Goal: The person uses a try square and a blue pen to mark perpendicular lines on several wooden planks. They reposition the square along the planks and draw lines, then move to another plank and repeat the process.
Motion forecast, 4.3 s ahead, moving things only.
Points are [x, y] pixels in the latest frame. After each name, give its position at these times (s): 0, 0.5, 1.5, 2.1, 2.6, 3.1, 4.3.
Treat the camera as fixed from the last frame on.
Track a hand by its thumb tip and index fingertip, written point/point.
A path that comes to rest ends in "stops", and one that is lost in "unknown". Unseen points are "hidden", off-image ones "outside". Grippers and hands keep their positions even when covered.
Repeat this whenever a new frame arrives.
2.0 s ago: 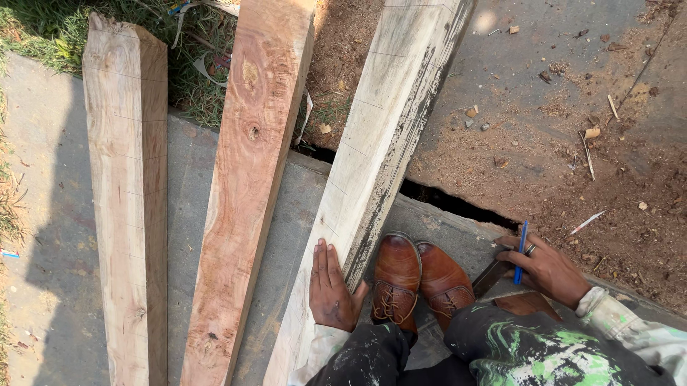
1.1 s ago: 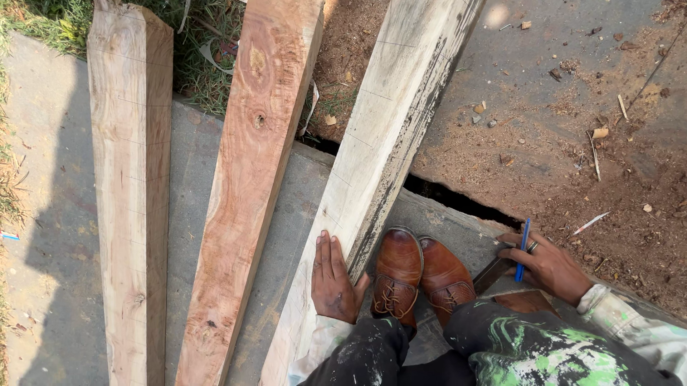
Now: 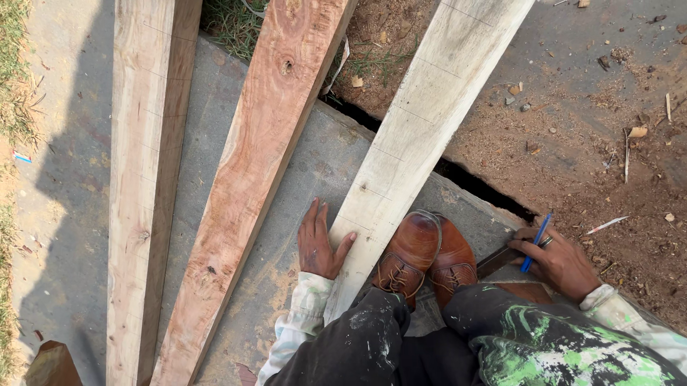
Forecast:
reddish knotted wooden plank: [253, 161] [253, 161] [253, 161] [253, 161] [266, 152] [287, 157] [327, 156]
metal try square: [507, 255] [528, 244] [382, 157] [382, 138] [381, 138] [386, 133] [390, 134]
blue pen: [537, 241] [575, 234] [403, 135] [404, 111] [409, 109] [419, 102] [423, 103]
left hand: [357, 235]/[324, 203] [382, 255]/[332, 205] [409, 295]/[408, 285] [389, 332]/[391, 340] [265, 235]/[189, 211] [281, 238]/[210, 228] [296, 250]/[258, 229]
right hand: [508, 261]/[496, 232] [535, 255]/[536, 231] [373, 172]/[371, 146] [379, 148]/[374, 121] [373, 139]/[368, 111] [387, 132]/[383, 106] [391, 137]/[388, 111]

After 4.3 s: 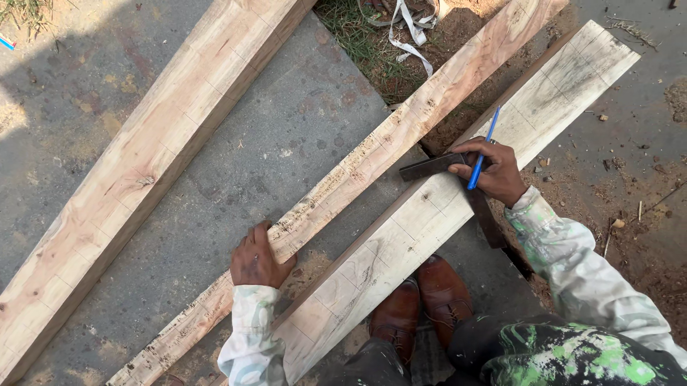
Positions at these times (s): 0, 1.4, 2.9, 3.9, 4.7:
reddish knotted wooden plank: [360, 169] [366, 189] [340, 177] [336, 183] [329, 190]
metal try square: [455, 163] [474, 187] [582, 302] [604, 205] hidden
blue pen: [484, 148] [484, 151] [614, 312] [635, 153] [400, 102]
left hand: [299, 252]/[267, 219] [312, 281]/[281, 239] [287, 255]/[259, 226] [234, 313]/[199, 263] [235, 315]/[207, 264]
right hand: [444, 168]/[447, 145] [443, 170]/[447, 148] [574, 294]/[580, 280] [601, 133]/[612, 131] [393, 167]/[365, 110]

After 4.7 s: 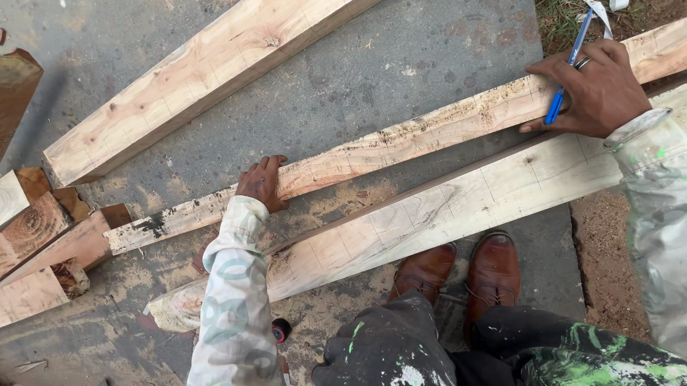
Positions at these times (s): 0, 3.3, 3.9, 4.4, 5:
reddish knotted wooden plank: [435, 131] [408, 147] [443, 171] [448, 164] [436, 145]
blue pen: [570, 64] [458, 116] [441, 145] [530, 151] outside
left hand: [294, 206]/[288, 151] [309, 154]/[288, 156] [291, 195]/[272, 197] [354, 206]/[331, 156] [412, 201]/[411, 131]
right hand: [516, 135]/[523, 59] [425, 144]/[433, 112] [421, 189]/[426, 157] [487, 164]/[508, 148] outside

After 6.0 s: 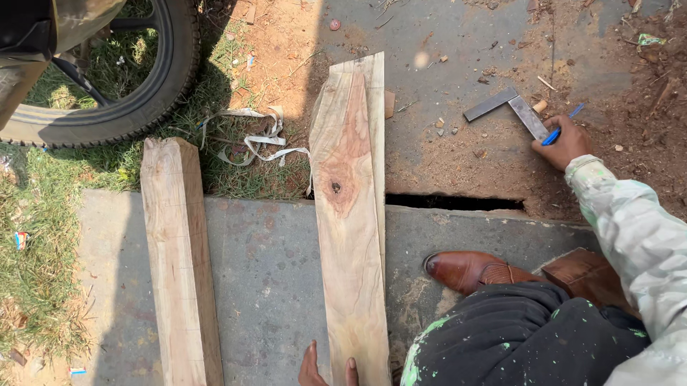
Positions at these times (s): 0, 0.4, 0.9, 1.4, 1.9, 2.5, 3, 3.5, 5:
reddish knotted wooden plank: [354, 300] [349, 281] stops
metal try square: [520, 106] [503, 101] [339, 199] [336, 180] [339, 183] [338, 182] [329, 184] stops
blue pen: [561, 125] [545, 128] [382, 190] [418, 161] [449, 148] [454, 153] [371, 160] [345, 166] [353, 172]
left hand: [350, 348]/[307, 337] [316, 309]/[303, 292] [325, 221]/[294, 209] [309, 203]/[296, 216] [307, 204]/[288, 202] [306, 208]/[290, 202] [306, 210]/[289, 206] [309, 208]/[291, 204] [309, 211]/[293, 209]
right hand: [513, 135]/[535, 111] [499, 137]/[520, 118] [370, 216]/[368, 201] [400, 188]/[402, 174] [430, 161]/[425, 155] [469, 159]/[430, 148] [362, 170]/[353, 161] [339, 178]/[336, 171] [347, 183]/[339, 173]

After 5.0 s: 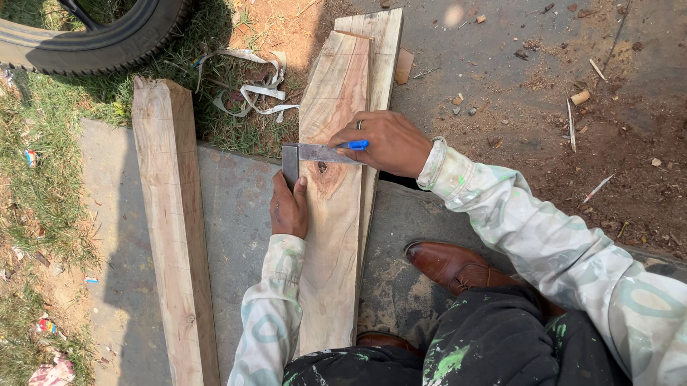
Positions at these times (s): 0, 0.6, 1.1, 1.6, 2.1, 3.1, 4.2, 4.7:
metal try square: [318, 153] [323, 151] [331, 174] [330, 208] [332, 200] [333, 199] [331, 198] [326, 197]
blue pen: [350, 145] [384, 144] [454, 151] [459, 158] [461, 162] [447, 176] [401, 181] [375, 197]
left hand: [302, 174]/[288, 168] [303, 175]/[288, 167] [301, 197]/[288, 186] [301, 226]/[285, 213] [300, 216]/[286, 204] stops
right hand: [342, 156]/[335, 143] [376, 153]/[377, 142] [429, 155]/[425, 145] [432, 160]/[427, 151] [433, 164]/[428, 157] [419, 178]/[414, 172] [383, 191]/[373, 179] [367, 206]/[357, 192]

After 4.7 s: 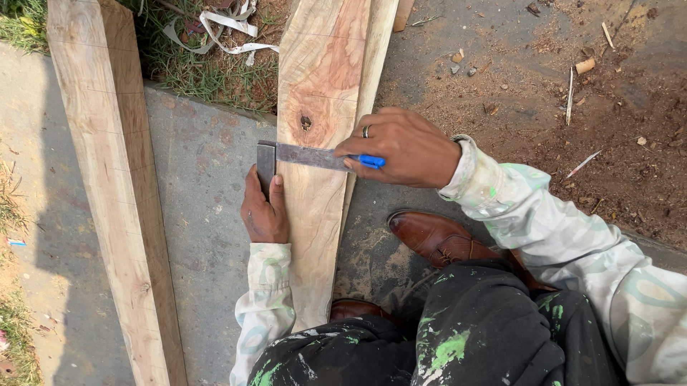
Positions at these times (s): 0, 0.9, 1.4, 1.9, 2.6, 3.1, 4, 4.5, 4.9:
metal try square: [303, 155] [308, 155] [309, 197] [310, 204] [313, 200] [315, 199] [309, 195] [313, 199] [311, 230]
blue pen: [363, 160] [396, 156] [422, 148] [419, 152] [411, 161] [379, 181] [361, 202] [404, 200] [411, 194]
left hand: [277, 175]/[260, 163] [277, 174]/[261, 161] [276, 213]/[261, 201] [277, 219]/[259, 204] [281, 217]/[259, 202] [283, 216]/[263, 201] [285, 214]/[264, 200] [283, 217]/[267, 204] [284, 243]/[269, 235]
right hand: [353, 169]/[342, 152] [378, 165]/[371, 152] [400, 156]/[392, 145] [397, 159]/[388, 148] [390, 167]/[381, 158] [366, 190]/[353, 178] [355, 210]/[344, 197] [392, 209]/[376, 194] [395, 206]/[381, 190]

